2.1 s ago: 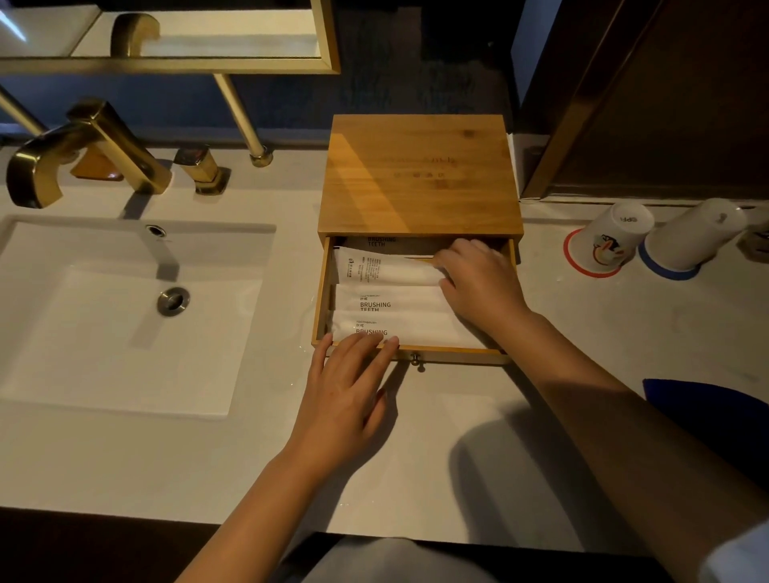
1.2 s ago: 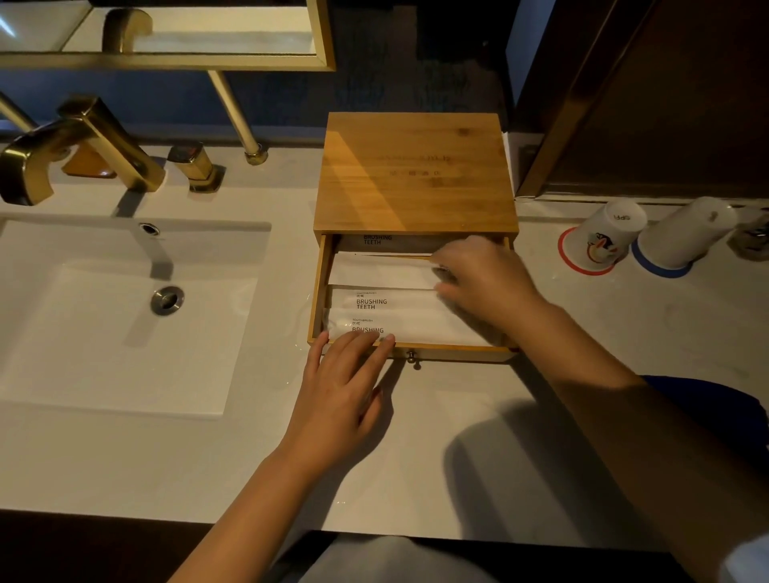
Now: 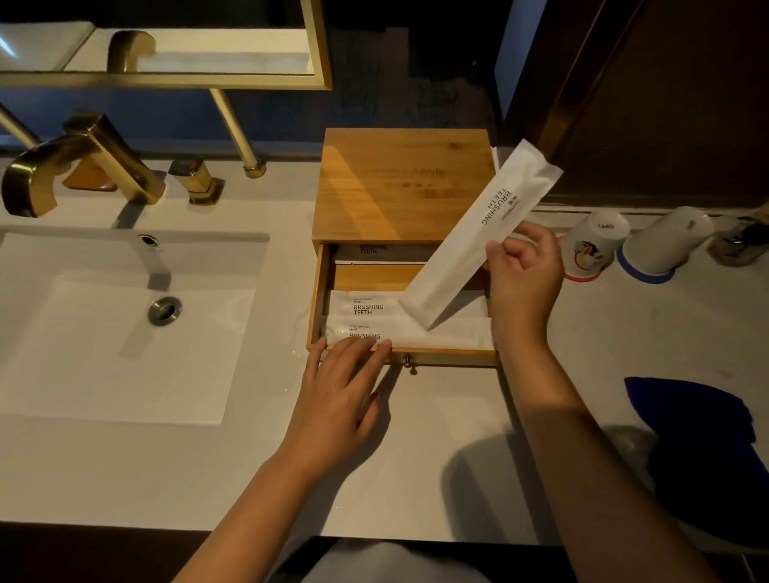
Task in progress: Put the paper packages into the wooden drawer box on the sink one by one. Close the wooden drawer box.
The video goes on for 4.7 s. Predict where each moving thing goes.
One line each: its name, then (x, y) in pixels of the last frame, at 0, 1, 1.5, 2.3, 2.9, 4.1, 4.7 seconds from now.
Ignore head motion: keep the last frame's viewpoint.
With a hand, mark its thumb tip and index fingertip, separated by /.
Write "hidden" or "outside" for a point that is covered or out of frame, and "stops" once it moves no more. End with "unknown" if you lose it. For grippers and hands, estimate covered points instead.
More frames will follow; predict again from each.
white paper toothbrush package: (481, 234) (411, 287) (412, 273) (408, 275) (407, 277) hidden hidden
wooden drawer box: (406, 231) (406, 231) (406, 231) (406, 231) (410, 233) (410, 214) (409, 203)
left hand: (376, 391)/(384, 339) (374, 389)/(384, 339) (375, 390)/(385, 338) (375, 393)/(385, 339) (357, 356)/(372, 329) (354, 313)/(338, 220) (338, 270)/(338, 213)
right hand: (490, 243)/(515, 224) (398, 296)/(392, 283) (417, 289)/(408, 284) (408, 300)/(407, 280) (452, 362)/(454, 260) (456, 316)/(469, 222) (459, 269)/(477, 215)

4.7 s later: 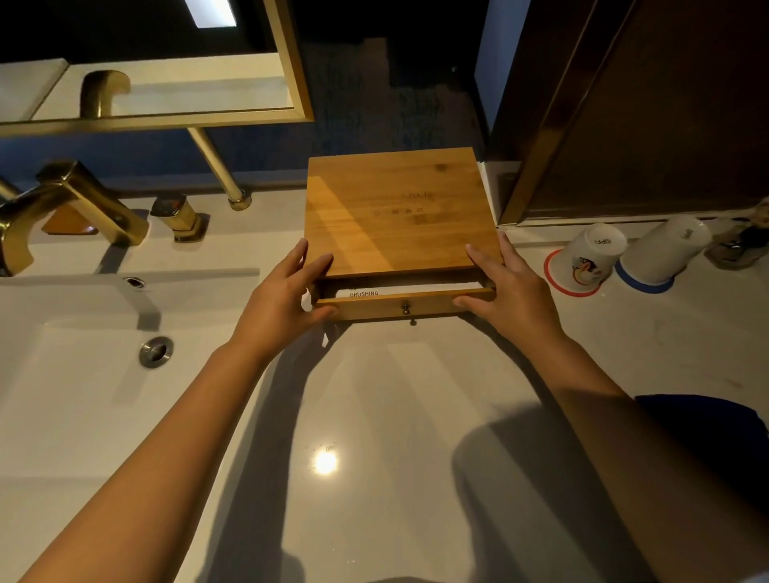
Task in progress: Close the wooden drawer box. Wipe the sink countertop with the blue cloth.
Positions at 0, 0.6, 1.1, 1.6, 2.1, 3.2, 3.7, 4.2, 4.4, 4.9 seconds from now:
blue cloth: (714, 447) (714, 447) (714, 447) (714, 447) (714, 447) (701, 480) (543, 450) (513, 432) (428, 432) (269, 415)
left hand: (332, 306)/(328, 248) (321, 290)/(316, 242) (318, 285)/(313, 239) (325, 289)/(312, 237) (396, 425)/(385, 377) (441, 546)/(413, 465) (357, 547)/(358, 477) (286, 553)/(305, 493) (258, 553)/(280, 493) (195, 552)/(224, 492)
right hand: (457, 297)/(471, 240) (472, 282)/(479, 237) (470, 283)/(483, 241) (465, 288)/(482, 240) (502, 365)/(515, 330) (697, 476)/(680, 440) (510, 451)/(519, 403) (475, 405)/(509, 377) (391, 412)/(425, 376) (239, 402)/(252, 367)

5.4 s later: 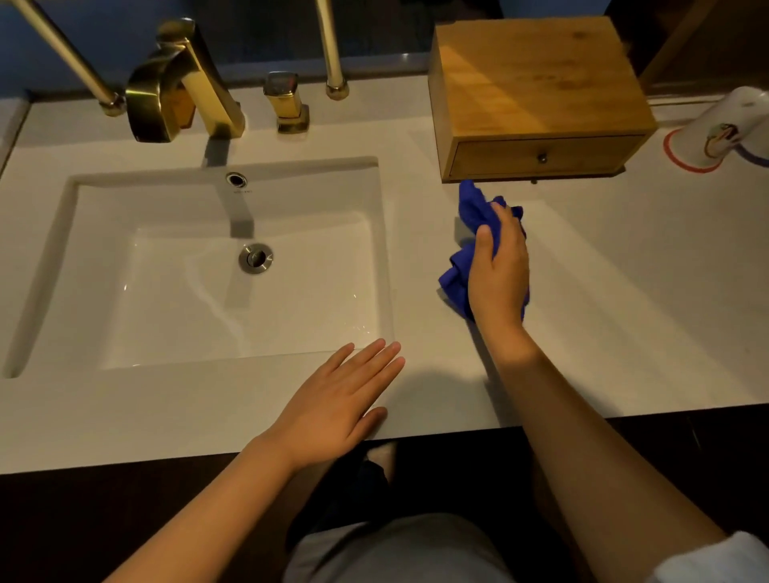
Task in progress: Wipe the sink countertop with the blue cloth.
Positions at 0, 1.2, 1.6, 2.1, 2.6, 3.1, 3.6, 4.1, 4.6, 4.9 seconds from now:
blue cloth: (483, 252) (460, 351) (447, 358) (350, 342) (366, 382) (363, 359) (383, 373) (403, 376) (596, 337) (711, 317)
left hand: (387, 401)/(399, 354) (385, 404)/(383, 344) (316, 391)/(302, 329) (288, 378)/(287, 328) (286, 376)/(285, 330) (279, 375)/(274, 327) (318, 373)/(305, 324) (358, 368)/(341, 323) (466, 349)/(442, 300) (475, 348)/(448, 305)
right hand: (486, 226)/(497, 203) (434, 363)/(433, 326) (417, 359)/(441, 328) (323, 317)/(333, 316) (331, 389)/(343, 362) (322, 348)/(326, 340) (380, 377)/(344, 327) (410, 385)/(398, 376) (630, 332)/(617, 316) (756, 313)/(738, 299)

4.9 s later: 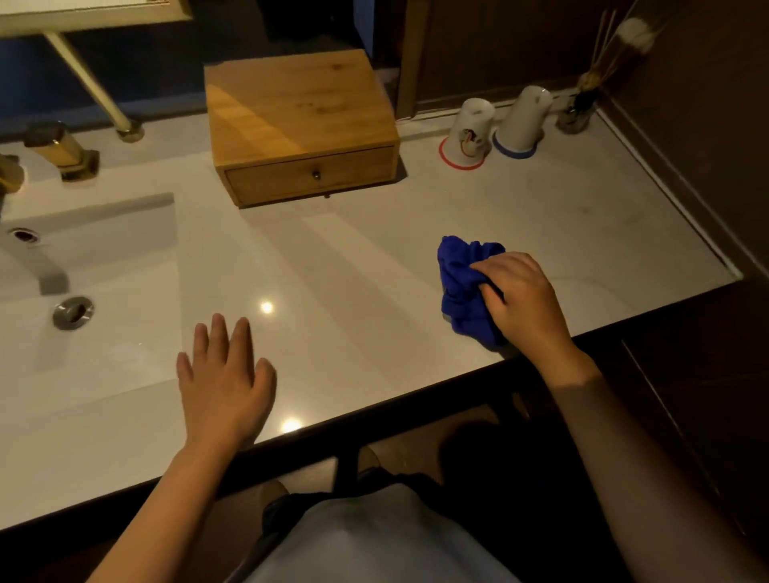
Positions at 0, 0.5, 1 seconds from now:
blue cloth: (473, 290) (578, 248) (572, 250)
right hand: (487, 280)/(476, 271) (590, 241)/(575, 234) (574, 261)/(563, 233)

